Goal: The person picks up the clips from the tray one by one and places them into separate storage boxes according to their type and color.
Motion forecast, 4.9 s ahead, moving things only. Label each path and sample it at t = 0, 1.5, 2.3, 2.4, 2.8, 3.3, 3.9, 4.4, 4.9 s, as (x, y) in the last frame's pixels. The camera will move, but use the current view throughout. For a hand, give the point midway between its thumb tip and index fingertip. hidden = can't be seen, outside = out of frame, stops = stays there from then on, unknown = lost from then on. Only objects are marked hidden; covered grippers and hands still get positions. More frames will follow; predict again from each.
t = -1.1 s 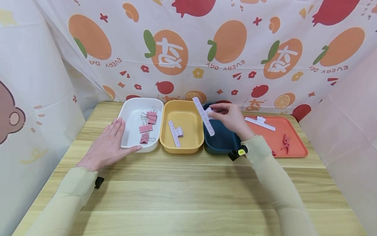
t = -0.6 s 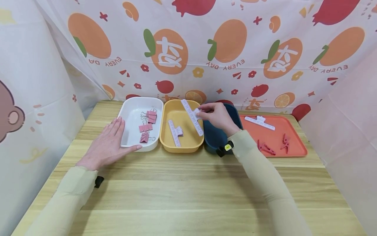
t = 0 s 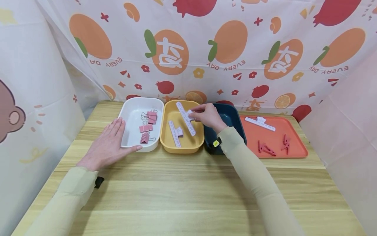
right hand: (180, 112) (183, 109) (191, 107) (192, 107) (200, 106) (206, 107) (208, 107) (211, 107) (218, 106)

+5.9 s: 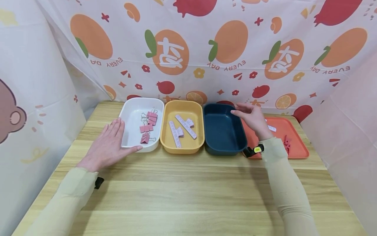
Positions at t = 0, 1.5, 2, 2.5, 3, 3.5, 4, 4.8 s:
lavender bag clip: (270, 127) (270, 127) (270, 127) (258, 120) (260, 126) stops
right hand: (225, 106) (244, 111) (249, 115) (250, 120) (250, 122) stops

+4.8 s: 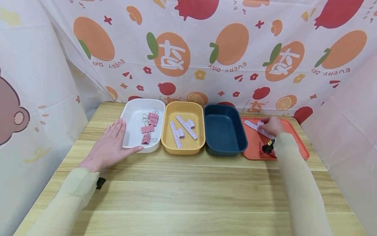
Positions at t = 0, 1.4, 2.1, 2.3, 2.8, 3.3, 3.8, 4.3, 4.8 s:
lavender bag clip: (259, 128) (260, 122) (258, 122) (257, 121) (258, 119) (253, 115) (249, 113) (243, 112) (235, 111)
right hand: (251, 124) (251, 119) (249, 117) (249, 117) (249, 115) (246, 109) (242, 107) (236, 106) (228, 106)

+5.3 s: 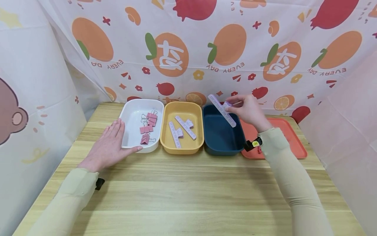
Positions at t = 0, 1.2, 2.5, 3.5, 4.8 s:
lavender bag clip: (223, 110) (196, 116) (184, 130) stops
right hand: (216, 104) (188, 110) (183, 108) (207, 104) (237, 107)

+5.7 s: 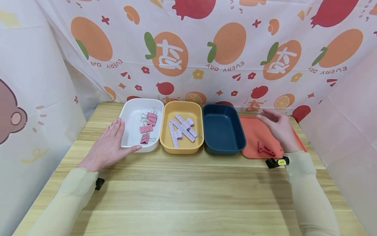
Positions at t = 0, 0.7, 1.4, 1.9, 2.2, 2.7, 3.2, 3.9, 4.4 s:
right hand: (252, 111) (258, 119) (256, 133) (257, 142) (258, 145) (257, 149) (258, 149) (259, 147) (259, 145)

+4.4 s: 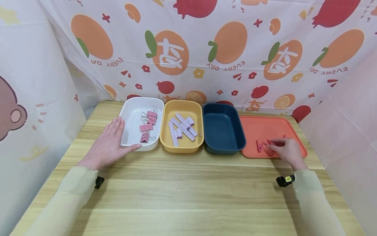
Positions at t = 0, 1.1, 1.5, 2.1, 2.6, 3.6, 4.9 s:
red clothespin: (268, 144) (260, 136) (258, 133) (251, 126) (243, 120) (229, 112) (215, 121)
right hand: (259, 144) (251, 136) (248, 134) (241, 126) (234, 119) (219, 111) (207, 111)

